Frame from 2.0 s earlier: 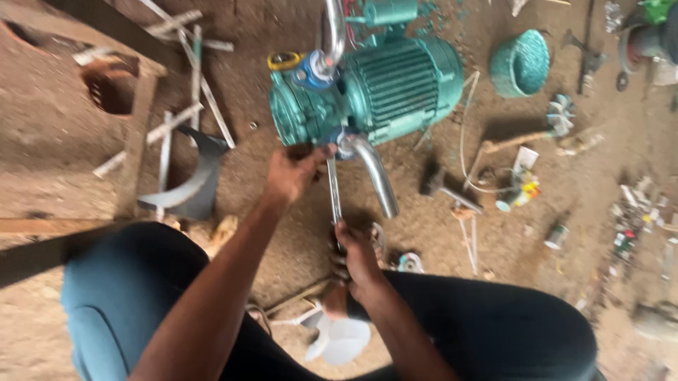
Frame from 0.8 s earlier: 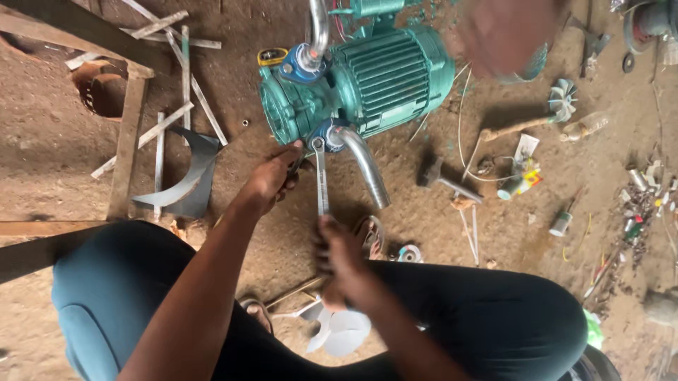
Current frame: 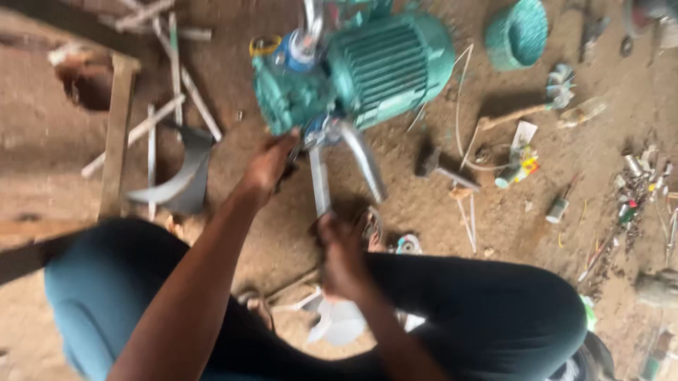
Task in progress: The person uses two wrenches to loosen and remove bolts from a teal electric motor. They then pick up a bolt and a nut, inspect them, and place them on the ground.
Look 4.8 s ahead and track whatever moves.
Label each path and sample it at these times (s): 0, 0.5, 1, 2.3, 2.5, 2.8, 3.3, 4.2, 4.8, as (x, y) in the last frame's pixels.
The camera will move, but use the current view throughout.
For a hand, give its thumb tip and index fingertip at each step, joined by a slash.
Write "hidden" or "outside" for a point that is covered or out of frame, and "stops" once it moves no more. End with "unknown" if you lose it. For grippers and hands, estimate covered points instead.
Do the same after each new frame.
long silver ring wrench: (322, 197) (341, 187) (308, 191) (302, 191) (286, 186) (323, 171) (310, 190) (295, 188) (316, 177)
short open-ended wrench: (290, 161) hidden hidden hidden hidden (297, 194) hidden hidden (339, 189)
left hand: (298, 133)/(304, 144) (317, 131)/(306, 145) (307, 133)/(300, 141) (287, 136)/(283, 140) (279, 135)/(272, 140) (308, 158)/(310, 152) (310, 159)/(303, 147) (298, 135)/(304, 132) (298, 138)/(304, 136)
right hand: (327, 213)/(320, 223) (346, 200)/(346, 215) (304, 209)/(301, 237) (292, 221)/(283, 239) (287, 213)/(279, 225) (309, 199)/(315, 192) (298, 213)/(307, 207) (309, 198)/(306, 200) (323, 194)/(328, 193)

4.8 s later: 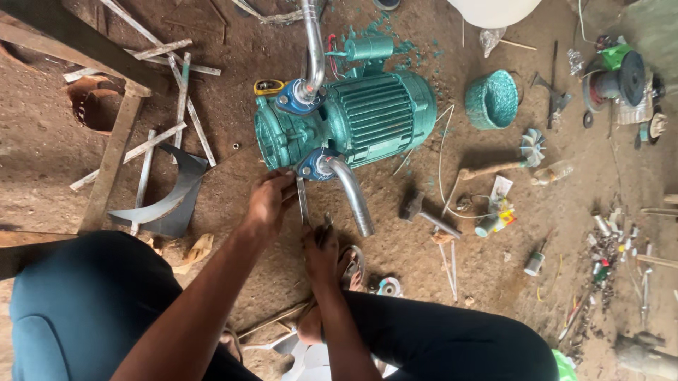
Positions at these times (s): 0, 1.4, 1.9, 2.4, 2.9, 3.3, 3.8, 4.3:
long silver ring wrench: (304, 210) (284, 221) (284, 222) (265, 211) (262, 210) (261, 211) (256, 216) (267, 208)
short open-ended wrench: (325, 224) (312, 202) (315, 199) (307, 192) (309, 196) (307, 198) (313, 199) (308, 195)
left hand: (290, 171)/(296, 170) (287, 155)/(293, 170) (292, 163)/(293, 171) (290, 157)/(294, 174) (286, 152)/(292, 168) (289, 152)/(292, 167) (292, 156)/(298, 173) (292, 165)/(289, 179)
right hand: (309, 228)/(314, 228) (310, 199)/(307, 194) (312, 198)/(308, 207) (304, 191)/(294, 202) (309, 197)/(298, 211) (310, 200)/(297, 211) (314, 195)/(308, 211) (309, 191)/(308, 209)

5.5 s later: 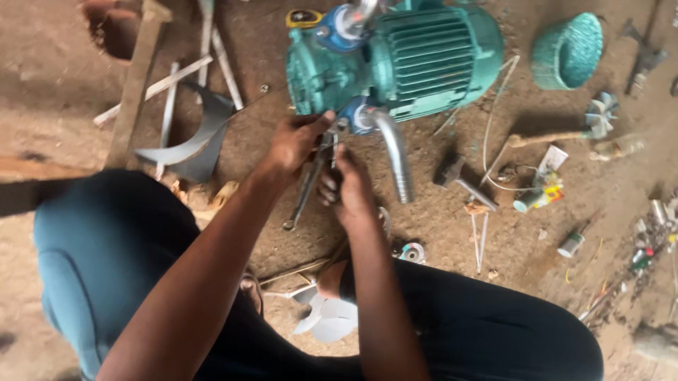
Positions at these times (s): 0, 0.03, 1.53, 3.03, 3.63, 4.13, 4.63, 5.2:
long silver ring wrench: (308, 184) (310, 184) (335, 181) (319, 186) (319, 182) (317, 181) (318, 179) (325, 161)
short open-ended wrench: (335, 155) (336, 155) (352, 143) (330, 145) (328, 147) (326, 142) (325, 142) (315, 137)
left hand: (329, 117)/(331, 127) (330, 118)/(331, 129) (349, 96)/(359, 114) (337, 104)/(333, 124) (336, 111)/(330, 122) (333, 112)/(332, 127) (333, 112)/(330, 133) (327, 117)/(324, 136)
right hand: (342, 146)/(328, 159) (343, 146)/(327, 158) (364, 129)/(347, 146) (346, 134)/(330, 145) (336, 136)/(319, 138) (339, 137)/(321, 149) (344, 132)/(326, 148) (331, 131)/(309, 144)

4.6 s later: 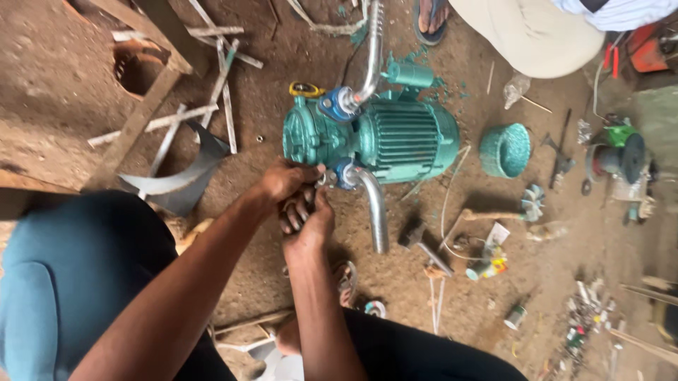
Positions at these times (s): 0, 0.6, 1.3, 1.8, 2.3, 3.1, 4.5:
long silver ring wrench: (300, 224) (309, 209) (297, 222) (277, 225) (296, 234) (312, 240) (283, 233)
short open-ended wrench: (310, 193) (302, 186) (323, 199) (305, 218) hidden hidden hidden
left hand: (322, 167)/(316, 185) (315, 170)/(311, 187) (323, 164)/(321, 168) (303, 181)/(310, 167) (323, 185)/(317, 179) (325, 175)/(312, 158) (309, 176)/(310, 158)
right hand: (328, 186)/(311, 198) (317, 184)/(296, 192) (327, 200)/(319, 214) (299, 220)/(290, 227) (297, 220)/(296, 224) (325, 230)/(309, 238) (282, 186)/(279, 182)

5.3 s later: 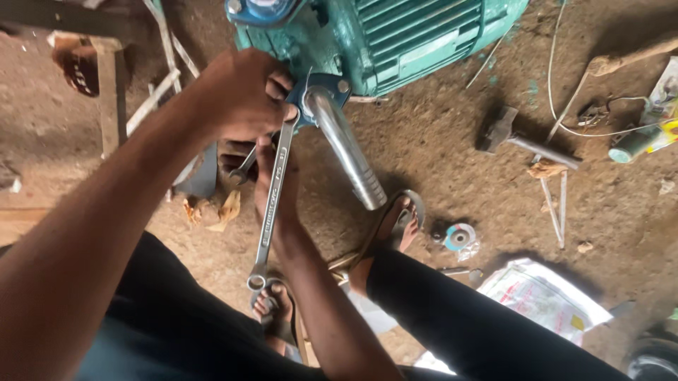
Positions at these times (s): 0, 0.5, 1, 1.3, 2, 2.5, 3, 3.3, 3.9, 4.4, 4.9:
long silver ring wrench: (273, 196) (274, 198) (278, 197) (279, 196) (276, 198) (272, 202) (284, 190) (304, 194) (341, 202) (345, 185) (326, 191)
short open-ended wrench: (247, 162) (242, 143) (238, 137) (246, 141) (237, 135) (255, 133) (264, 146) (298, 140) hidden hidden hidden
left hand: (285, 115)/(292, 86) (289, 114)/(291, 86) (291, 116)/(295, 88) (290, 116)/(292, 92) (290, 115)/(291, 88) (294, 112)/(295, 88) (271, 121)/(278, 115) (292, 121)/(290, 118) (289, 100)/(288, 85) (290, 115)/(295, 92) (287, 107)/(299, 96)
right hand: (265, 140)/(256, 137) (257, 129)/(251, 120) (264, 125)/(262, 118) (265, 133)/(262, 123) (260, 125)/(248, 115) (276, 139)/(246, 119) (267, 140)/(265, 129) (300, 132)/(287, 138) (345, 137)/(323, 149) (336, 149)/(337, 155) (319, 150)/(310, 162)

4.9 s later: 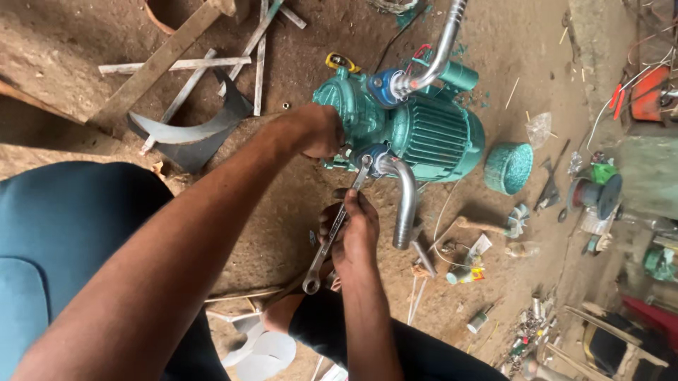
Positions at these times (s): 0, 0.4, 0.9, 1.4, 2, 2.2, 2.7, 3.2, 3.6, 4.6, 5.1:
long silver ring wrench: (338, 222) (335, 222) (334, 222) (328, 219) (324, 217) (325, 221) (326, 227) (343, 237) (348, 239) (315, 239) (323, 237)
short open-ended wrench: hidden (332, 154) (319, 151) (324, 148) (324, 160) (322, 168) (330, 169) (337, 171) (343, 172) (327, 177) (319, 179)
left hand: (333, 146)/(338, 144) (336, 152)/(341, 146) (332, 155)/(328, 155) (333, 155)/(321, 155) (334, 155)/(321, 166) (333, 151)/(323, 171) (328, 166)/(328, 184) (331, 166)/(323, 174) (346, 170)/(338, 165) (325, 175)/(311, 175) (318, 178)/(302, 194)
right hand: (352, 190)/(336, 195) (349, 191)/(336, 194) (346, 192)/(331, 198) (343, 182)/(331, 200) (344, 179)/(327, 196) (345, 184)/(330, 201) (346, 194)/(330, 211) (361, 207)/(342, 213) (363, 205)/(347, 222) (329, 207)/(320, 229) (336, 205)/(325, 227)

